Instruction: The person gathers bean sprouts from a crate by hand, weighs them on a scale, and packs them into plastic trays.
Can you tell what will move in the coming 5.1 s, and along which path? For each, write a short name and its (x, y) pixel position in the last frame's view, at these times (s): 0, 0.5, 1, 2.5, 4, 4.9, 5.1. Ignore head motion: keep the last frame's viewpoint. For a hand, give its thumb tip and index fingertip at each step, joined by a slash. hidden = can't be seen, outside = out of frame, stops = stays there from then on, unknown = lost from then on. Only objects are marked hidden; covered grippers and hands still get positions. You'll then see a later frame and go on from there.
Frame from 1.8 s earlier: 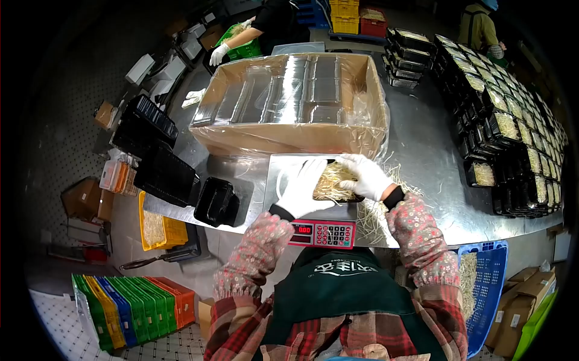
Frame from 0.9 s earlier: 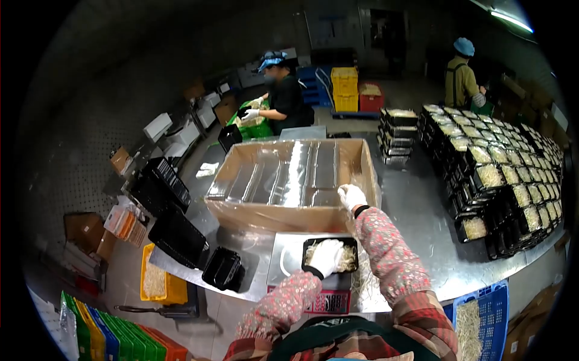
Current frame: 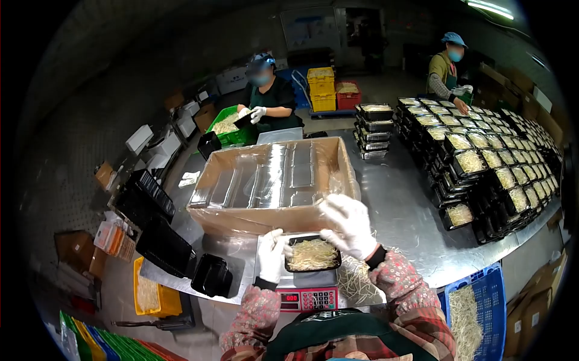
black plastic tray of bean sprouts: (312, 254) (312, 254) (314, 257) (331, 256) (462, 206) stops
black plastic tray: (211, 274) (211, 274) (211, 274) (211, 274) (213, 275) (407, 243) (410, 246)
clear plastic lid: (321, 217) (309, 243) (314, 255) (330, 256) (463, 205) stops
left hand: (283, 240)/(280, 231) (288, 240)/(285, 239) (289, 246)/(289, 246) (309, 265)/(314, 274) (220, 279)/(217, 278) (403, 254)/(406, 255) (413, 260)/(423, 248)
right hand: (325, 231)/(323, 207) (327, 234)/(329, 232) (328, 235)/(330, 238) (345, 250)/(344, 252) (410, 277)/(423, 265) (409, 311)/(417, 301) (451, 348)/(455, 344)

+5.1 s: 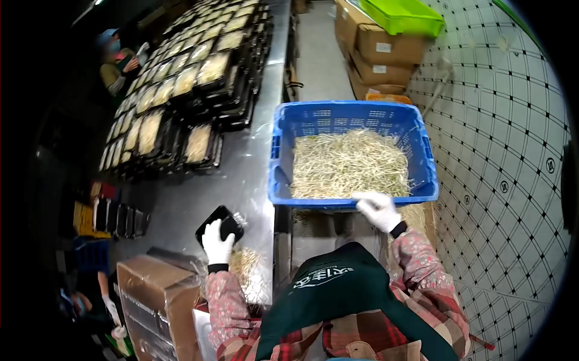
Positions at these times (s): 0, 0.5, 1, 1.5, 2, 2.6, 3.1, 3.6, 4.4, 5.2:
left hand: (231, 235)/(220, 221) (317, 184)/(308, 174) (328, 175)/(321, 167) (358, 156)/(362, 145) (331, 142)/(329, 133) (327, 175)/(323, 161) (331, 188)/(335, 175) (316, 178)/(310, 167) (337, 169)/(342, 161) (322, 146)/(316, 135)
right hand: (361, 204)/(356, 197) (370, 142)/(382, 128) (361, 161)/(356, 160) (383, 163)/(379, 149) (388, 131)/(384, 119) (380, 150)/(383, 143) (356, 175)/(350, 168) (335, 172)/(330, 169) (366, 159)/(361, 154) (341, 142)/(338, 132)

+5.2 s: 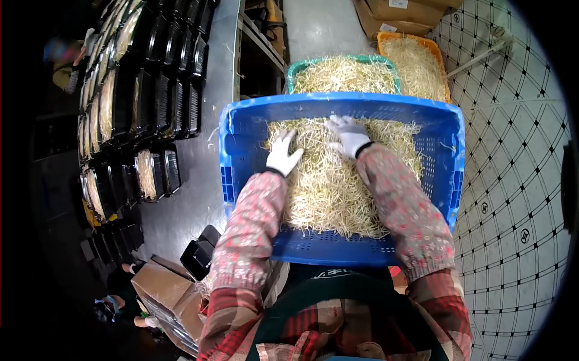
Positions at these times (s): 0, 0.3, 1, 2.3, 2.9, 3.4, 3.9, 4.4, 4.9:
handful of bean sprouts: hidden hidden hidden hidden hidden hidden (305, 168) (317, 191) (315, 166)
left hand: (302, 150)/(294, 130) (307, 232)/(312, 208) (295, 219)/(286, 177) (307, 185)/(308, 174) (280, 180)/(279, 177) (293, 209)/(298, 211) (307, 181)/(298, 172) (317, 210)/(306, 183) (311, 218)/(317, 187)
right hand: (330, 144)/(328, 123) (346, 235)/(336, 210) (329, 225)/(320, 182) (322, 188)/(325, 163) (362, 167)/(377, 152) (310, 164)/(316, 145) (305, 180)/(313, 153) (338, 197)/(322, 168) (334, 179)/(327, 141)

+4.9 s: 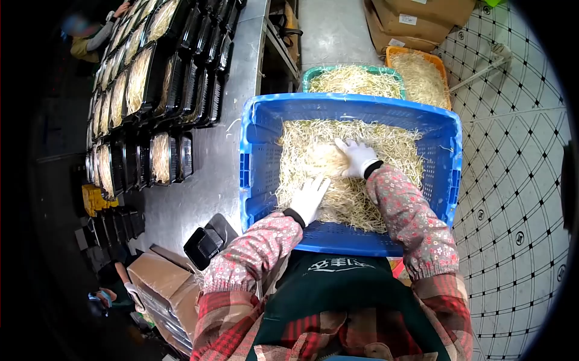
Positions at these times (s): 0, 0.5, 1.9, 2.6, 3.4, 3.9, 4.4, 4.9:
black plastic tray: (204, 246) (204, 246) (204, 246) (204, 246) (209, 238) (198, 262) (203, 258) (192, 262)
handful of bean sprouts: (327, 161) (334, 166) (331, 158) (335, 161) (315, 167) (342, 169) (329, 164) (292, 179)
left hand: (320, 209)/(328, 179) (323, 183)/(326, 143) (315, 181)/(321, 186) (249, 218)/(246, 204) (202, 252)/(202, 255) (182, 278)/(183, 270) (185, 272)/(184, 261) (179, 277)/(172, 269)
right hand: (343, 174)/(339, 139) (346, 181)/(342, 141) (325, 173)/(333, 145) (342, 178)/(340, 138) (332, 184)/(322, 141) (349, 186)/(354, 139) (341, 181)/(332, 140) (306, 199)/(290, 153)

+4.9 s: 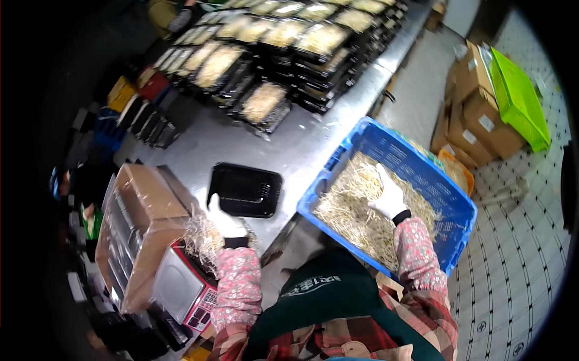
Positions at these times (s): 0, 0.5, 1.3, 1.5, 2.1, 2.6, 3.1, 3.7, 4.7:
black plastic tray: (244, 190) (164, 272) (162, 290) (162, 291) (165, 288) (158, 295) (158, 295) (164, 284) (160, 287)
handful of bean sprouts: (365, 184) (171, 268) (161, 291) (161, 291) (166, 285) (158, 295) (158, 295) (164, 283) (161, 284)
small pinch of bean sprouts: hidden hidden hidden hidden (167, 262) (132, 283) hidden hidden hidden
left hand: (217, 195)/(211, 185) (171, 276)/(154, 270) (161, 299)/(149, 290) (138, 306)/(130, 301) (166, 288)/(158, 278) (139, 317)/(134, 312) (176, 323)/(165, 317) (172, 280)/(165, 274) (163, 288)/(151, 280)
right hand: (369, 202)/(380, 164) (171, 276)/(160, 262) (157, 283)/(139, 270) (166, 261)/(144, 241) (167, 262)/(169, 261) (134, 281)/(132, 276) (158, 274)/(149, 267) (161, 292)/(163, 275) (159, 264)/(154, 257)

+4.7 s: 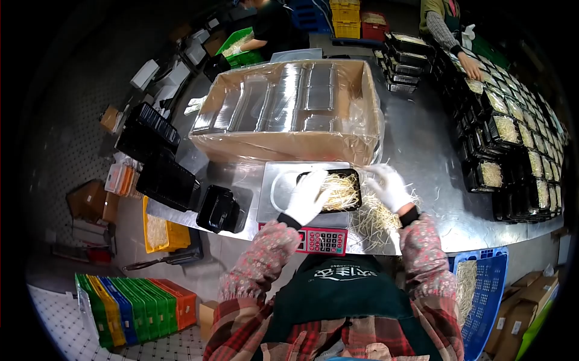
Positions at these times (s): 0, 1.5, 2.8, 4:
black plastic tray: (330, 190) (329, 192) (336, 187) (495, 168)
clear plastic lid: (320, 125) (357, 145) (336, 186) (497, 167)
handful of bean sprouts: (336, 190) (330, 192) (337, 188) (496, 168)
left hand: (327, 192)/(325, 174) (307, 182)/(305, 174) (309, 210)/(308, 206) (365, 185)/(356, 169)
right hand: (368, 181)/(368, 169) (360, 165)/(363, 128) (362, 202)/(368, 200) (488, 192)/(485, 193)

